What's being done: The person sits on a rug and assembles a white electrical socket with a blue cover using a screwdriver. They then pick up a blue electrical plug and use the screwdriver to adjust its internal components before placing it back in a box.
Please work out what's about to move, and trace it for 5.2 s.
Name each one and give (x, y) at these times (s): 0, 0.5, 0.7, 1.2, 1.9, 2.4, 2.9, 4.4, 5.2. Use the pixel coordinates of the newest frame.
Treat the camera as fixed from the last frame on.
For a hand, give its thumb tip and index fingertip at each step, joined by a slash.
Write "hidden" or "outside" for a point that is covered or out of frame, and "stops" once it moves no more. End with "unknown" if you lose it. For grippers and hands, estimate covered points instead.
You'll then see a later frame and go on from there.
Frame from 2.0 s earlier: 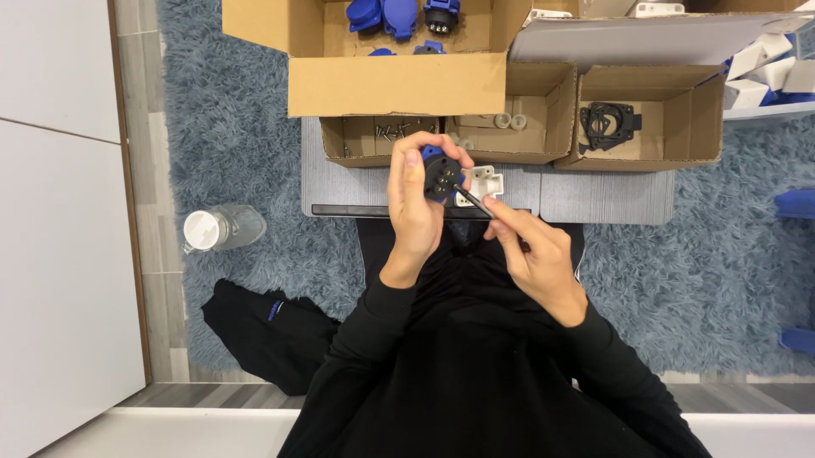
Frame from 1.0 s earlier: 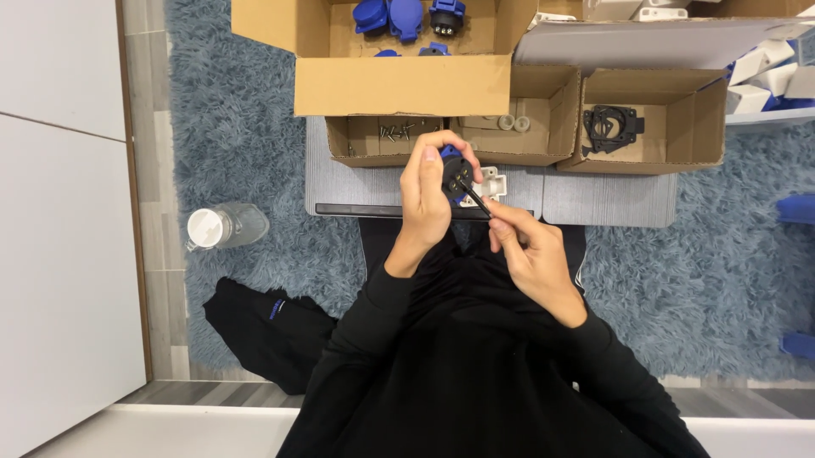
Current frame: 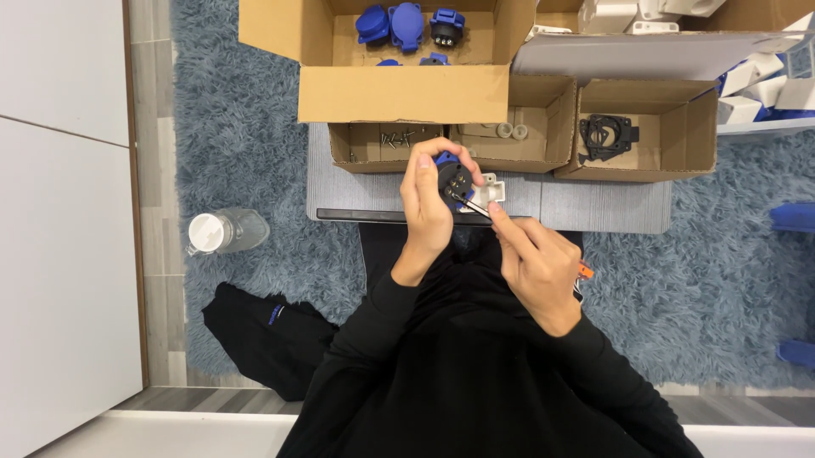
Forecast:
blue and black electrical plug: (455, 182) (446, 187) (444, 183) (430, 184) (429, 205) (462, 220) (472, 227) (474, 235) (477, 232)
orange-handled screwdriver: (488, 215) (472, 233) (479, 218) (474, 230) (516, 234) (507, 244) (504, 246) (518, 251) (547, 246)
left hand: (419, 157)/(457, 152) (411, 166)/(454, 158) (411, 162)/(450, 155) (398, 169)/(429, 154) (436, 222)/(420, 187) (464, 220)/(461, 195) (450, 212)/(479, 200) (460, 217)/(484, 210) (496, 254)/(480, 201)
right hand: (504, 224)/(491, 206) (484, 240)/(468, 228) (488, 228)/(476, 210) (484, 239)/(466, 226) (501, 244)/(497, 228) (467, 242)/(481, 205) (470, 244)/(478, 213) (468, 259)/(492, 211) (506, 235)/(503, 209)

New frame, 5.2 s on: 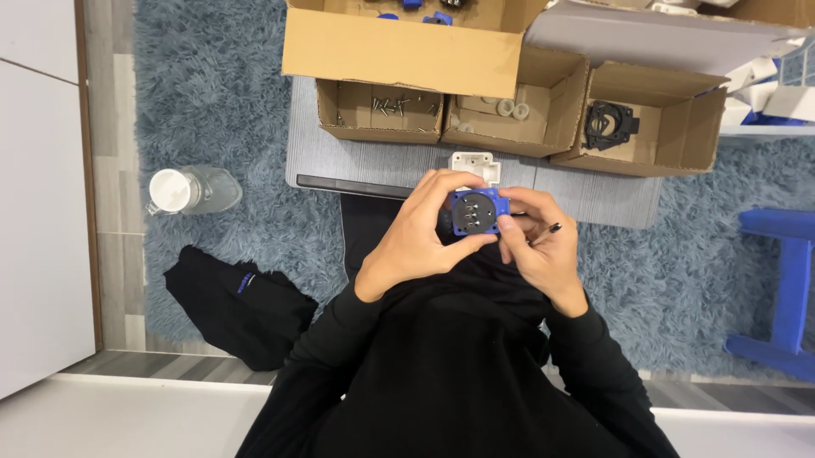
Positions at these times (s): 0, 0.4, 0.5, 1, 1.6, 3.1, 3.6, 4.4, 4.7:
blue and black electrical plug: (476, 212) (475, 207) (479, 211) (475, 199) (472, 211) (369, 26) outside stops
orange-handled screwdriver: (545, 233) (540, 244) (542, 237) (547, 239) (541, 239) (603, 186) (599, 188) (599, 186) (606, 190)
white socket housing: (475, 168) (475, 168) (475, 168) (475, 168) (475, 168) (475, 168) (475, 168) (475, 173) (488, 195)
left hand: (495, 238)/(485, 179) (478, 223)/(477, 182) (484, 228)/(484, 184) (485, 235)/(470, 170) (480, 231)/(485, 197) (412, 28)/outside (403, 86)/(407, 73) (490, 192)/(466, 148) (492, 224)/(468, 169)
right hand: (504, 218)/(504, 190) (496, 222)/(499, 196) (499, 226)/(498, 190) (498, 213)/(502, 192) (499, 217)/(496, 193) (563, 181)/(571, 175) (564, 181)/(570, 177) (564, 185)/(572, 181) (558, 212)/(555, 182)

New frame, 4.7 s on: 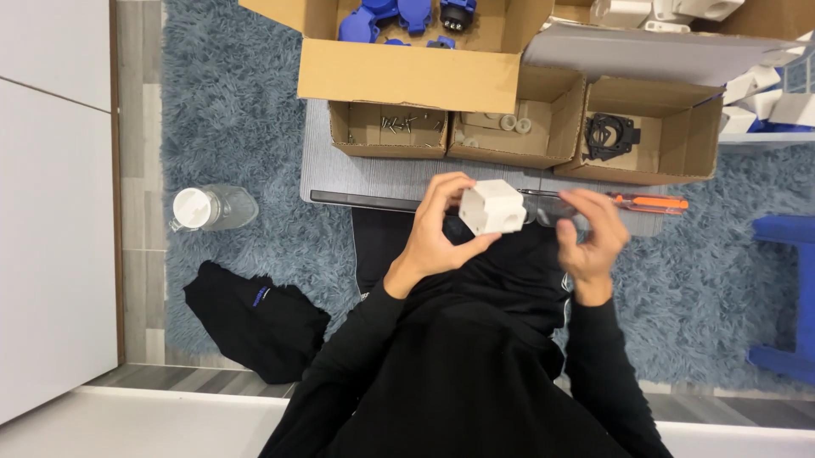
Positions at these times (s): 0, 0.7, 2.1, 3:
white socket housing: (492, 207) (492, 227) (480, 231) (493, 237)
left hand: (496, 236)/(471, 183) (495, 247)/(487, 186) (496, 271)/(481, 189) (478, 247)/(485, 198)
right hand: (561, 223)/(557, 193) (481, 246)/(485, 218) (498, 250)/(490, 257) (483, 261)/(485, 229)

